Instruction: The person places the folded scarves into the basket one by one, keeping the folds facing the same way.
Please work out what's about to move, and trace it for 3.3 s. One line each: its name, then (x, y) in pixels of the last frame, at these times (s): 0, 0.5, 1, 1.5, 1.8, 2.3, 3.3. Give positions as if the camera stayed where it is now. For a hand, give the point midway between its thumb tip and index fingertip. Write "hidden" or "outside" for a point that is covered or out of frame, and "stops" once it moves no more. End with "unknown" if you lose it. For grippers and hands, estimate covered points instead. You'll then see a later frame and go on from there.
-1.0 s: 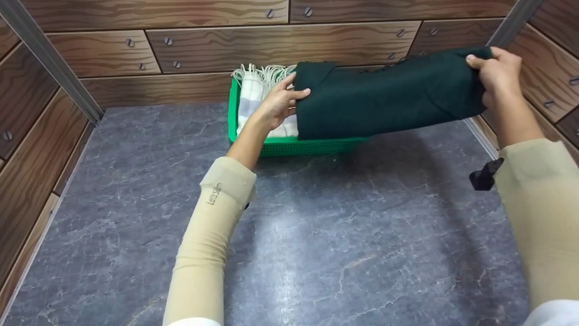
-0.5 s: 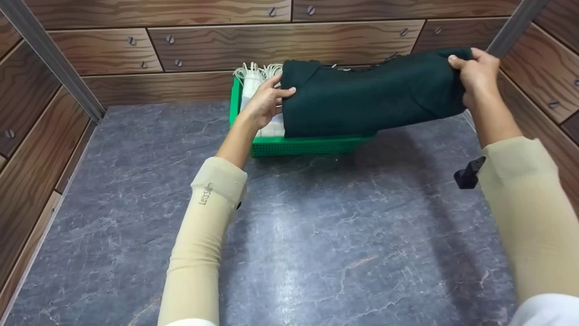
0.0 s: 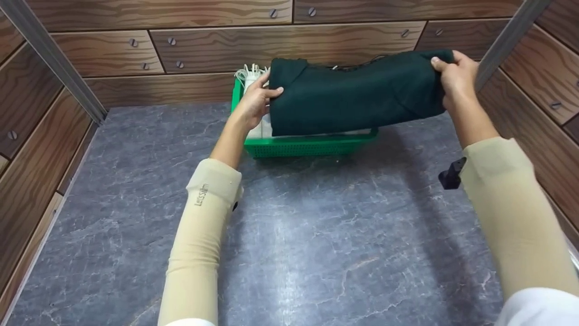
folded dark green scarf: (356, 97) (336, 97) (320, 99) (314, 108) (315, 109) (316, 110) hidden
left hand: (287, 85) (272, 86) (259, 85) (258, 96) (257, 93) (257, 104) unknown
right hand: (434, 65) (413, 67) (395, 72) (386, 86) (384, 87) (381, 99) unknown

